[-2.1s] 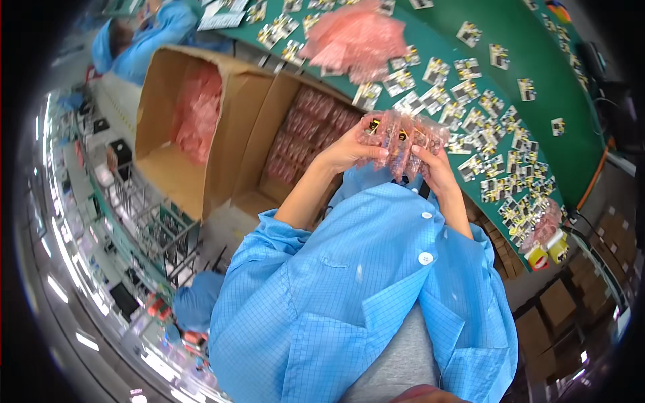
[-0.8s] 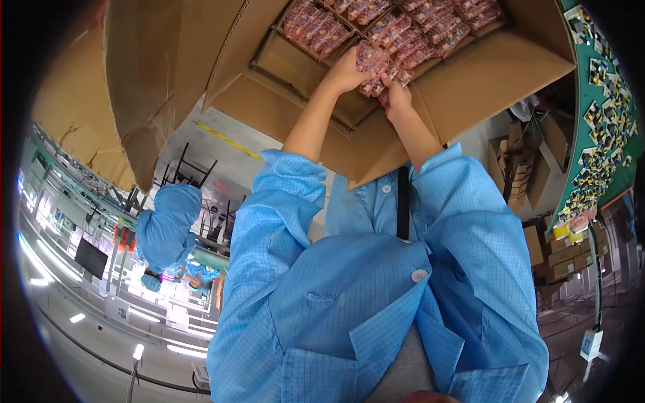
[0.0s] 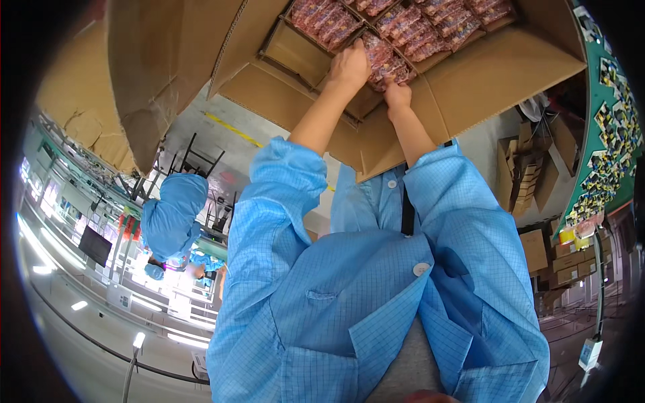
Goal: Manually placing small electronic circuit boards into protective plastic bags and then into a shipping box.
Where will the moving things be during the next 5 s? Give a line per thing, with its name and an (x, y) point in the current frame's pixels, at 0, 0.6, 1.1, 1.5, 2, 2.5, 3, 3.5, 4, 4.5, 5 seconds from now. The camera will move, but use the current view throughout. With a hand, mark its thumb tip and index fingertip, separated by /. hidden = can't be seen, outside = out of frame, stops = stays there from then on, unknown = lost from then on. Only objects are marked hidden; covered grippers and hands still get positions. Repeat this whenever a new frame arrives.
bunch of bagged circuit boards: (383, 62) (408, 59) (408, 59) hidden hidden hidden hidden hidden hidden hidden hidden
small circuit board: (634, 174) (634, 174) (634, 174) (634, 174) (622, 168) hidden hidden hidden hidden hidden hidden
left hand: (367, 65)/(359, 48) (397, 105)/(389, 76) (493, 25)/(485, 37) unknown
right hand: (385, 75)/(387, 77) (461, 150)/(449, 142) (580, 178)/(578, 169) (615, 178)/(614, 172) (617, 167)/(613, 173) unknown

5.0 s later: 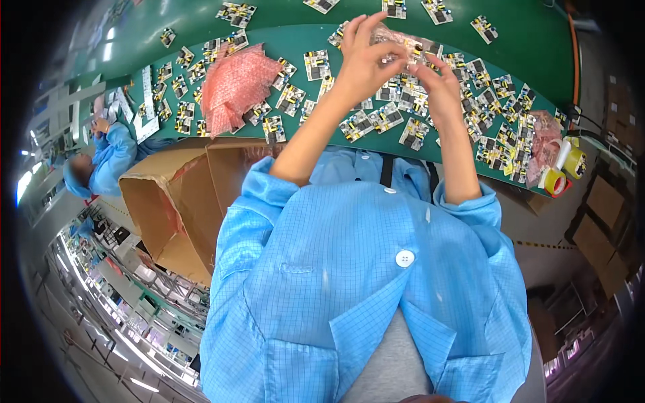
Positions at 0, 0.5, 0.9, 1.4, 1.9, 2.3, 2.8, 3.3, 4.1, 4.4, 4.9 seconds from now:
small circuit board: (413, 52) (379, 86) (321, 101) (305, 106) (308, 103) (305, 55) (308, 35) (316, 90) (307, 59) (294, 36) (294, 33)
pink bubble-wrap bag: (401, 46) (372, 82) (320, 103) (308, 108) (308, 105) (303, 57) (306, 39) (312, 93) (308, 59) (296, 36) (299, 22)
small circuit board: (484, 29) (484, 29) (484, 29) (484, 29) (484, 29) (484, 29) (484, 29) (484, 29) (484, 29) (484, 29) (516, 55)
left hand: (403, 63)/(402, 55) (341, 73)/(359, 64) (330, 80)/(347, 71) (320, 82)/(335, 79) (306, 75)/(328, 76) (299, 52)/(310, 49) (283, 30)/(308, 32) (318, 81)/(334, 76) (303, 61)/(310, 55) (290, 42)/(289, 46) (262, 79)/(253, 70)
right hand: (415, 65)/(426, 54) (397, 97)/(403, 70) (354, 104)/(352, 64) (332, 111)/(331, 71) (337, 106)/(340, 74) (327, 65)/(334, 47) (330, 43)/(333, 32) (340, 86)/(335, 78) (327, 65)/(328, 56) (402, 46)/(399, 36) (505, 57)/(520, 48)

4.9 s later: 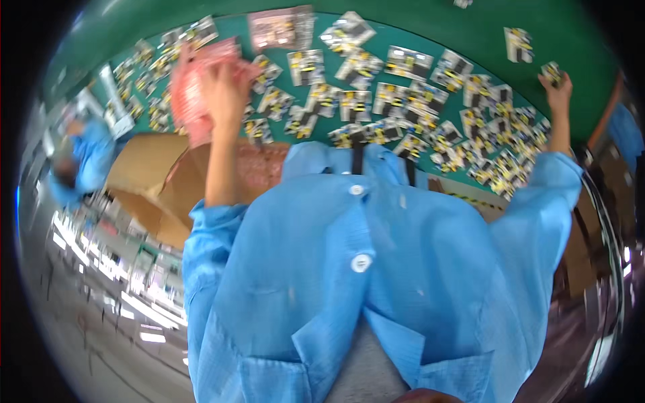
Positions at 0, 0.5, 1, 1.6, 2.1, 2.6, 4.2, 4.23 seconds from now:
small circuit board: (551, 74) (519, 43) (464, 13) (468, 25) (477, 28) outside (437, 62) (428, 58)
pink bubble-wrap bag: (224, 71) (236, 59) outside outside outside outside (428, 69) (424, 69)
left hand: (242, 79)/(228, 69) (252, 55)/(242, 53) outside outside outside outside (424, 76)/(426, 70) (422, 80)/(423, 73)
right hand: (538, 70)/(558, 67) (510, 35)/(524, 25) (475, 18)/(477, 17) (479, 38)/(476, 32) (487, 46)/(484, 38) (469, 15)/(468, 11) (436, 84)/(437, 72) (433, 87)/(434, 74)

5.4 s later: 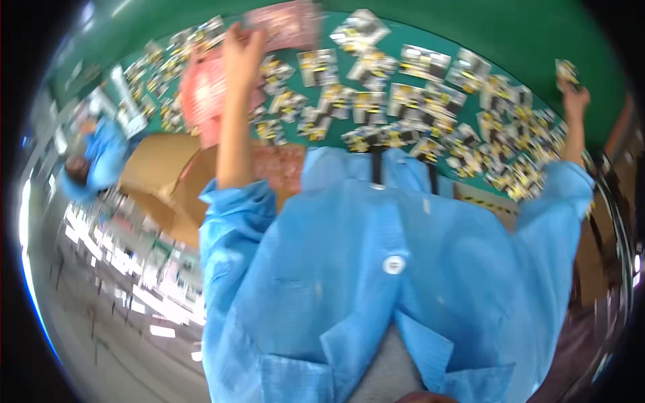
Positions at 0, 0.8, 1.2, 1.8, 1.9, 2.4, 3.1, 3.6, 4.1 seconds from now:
small circuit board: (567, 74) (535, 84) (512, 49) (498, 27) (495, 24) (489, 30) (493, 16) (477, 6) (479, 8)
pink bubble-wrap bag: hidden (223, 81) (358, 10) outside outside outside outside outside outside
left hand: (259, 31)/(243, 26) (240, 82)/(225, 82) outside outside outside outside outside outside (458, 3)/outside
right hand: (561, 74)/(570, 76) (526, 94)/(533, 80) (506, 52)/(518, 43) (505, 42)/(511, 29) (501, 38)/(507, 31) (495, 24)/(498, 38) (509, 29)/(509, 19) (488, 23)/(490, 15) (489, 25)/(488, 20)

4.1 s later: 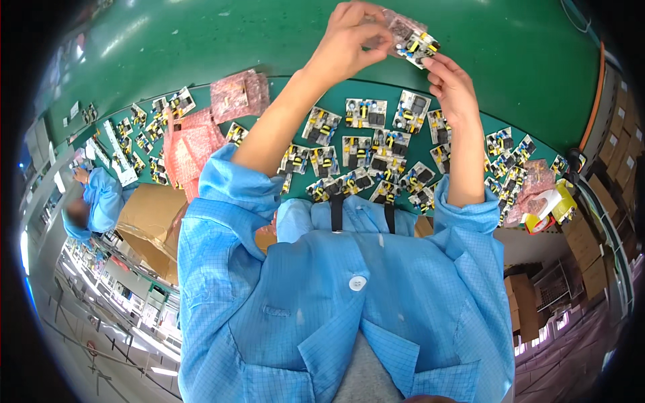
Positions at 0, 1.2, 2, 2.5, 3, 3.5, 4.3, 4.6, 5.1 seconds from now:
small circuit board: (415, 43) (325, 165) (300, 168) (296, 187) (284, 204) (269, 170) (249, 80) (220, 66) hidden
pink bubble-wrap bag: (395, 30) (300, 177) (271, 200) (278, 217) (280, 201) (267, 171) (249, 80) (220, 66) hidden
stack of bagged circuit boards: hidden hidden hidden hidden hidden (226, 133) (255, 80) (241, 61) (228, 40)
left hand: (386, 48)/(388, 38) (306, 184)/(309, 186) (275, 209)/(275, 214) (281, 217)/(287, 223) (280, 215)/(289, 219) (258, 169)/(251, 152) (234, 78)/(232, 65) (226, 78)/(222, 57) (193, 102)/(170, 89)
right hand: (424, 60)/(427, 53) (342, 188)/(347, 152) (317, 190)/(321, 156) (315, 210)/(317, 179) (306, 208)/(304, 180) (294, 179)/(288, 165) (239, 106)/(273, 81) (224, 74)/(225, 68) (283, 70)/(303, 37)

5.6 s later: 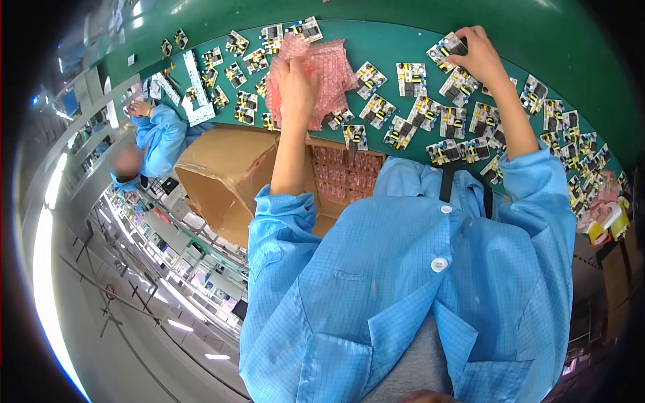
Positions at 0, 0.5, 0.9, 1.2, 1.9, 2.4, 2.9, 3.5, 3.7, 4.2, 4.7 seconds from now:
small circuit board: (446, 50) (456, 47) (499, 4) (500, 10) (496, 11) (496, 7) (494, 16) (495, 19) (501, 35) (515, 61) (507, 100)
pink bubble-wrap bag: (297, 58) (312, 66) (388, 4) outside outside outside (468, 2) (477, 13) (485, 27) (506, 56) (493, 77)
left hand: (321, 73)/(302, 59) (326, 86)/(321, 76) (397, 24)/(393, 19) (468, 16)/(464, 2) (466, 6)/(465, 2) (472, 8)/(474, 1) (474, 8)/outside (484, 14)/(488, 6) (490, 26)/(494, 18) (498, 65)/(498, 54) (499, 103)/(499, 93)
right hand: (453, 55)/(461, 31) (454, 42)/(459, 33) outside (496, 26)/(517, 17) (509, 27)/(508, 11) (510, 23)/(507, 14) (506, 31)/(507, 22) (504, 29)/(516, 19) (508, 41)/(519, 34) (509, 72)/(519, 59) (503, 99)/(521, 79)

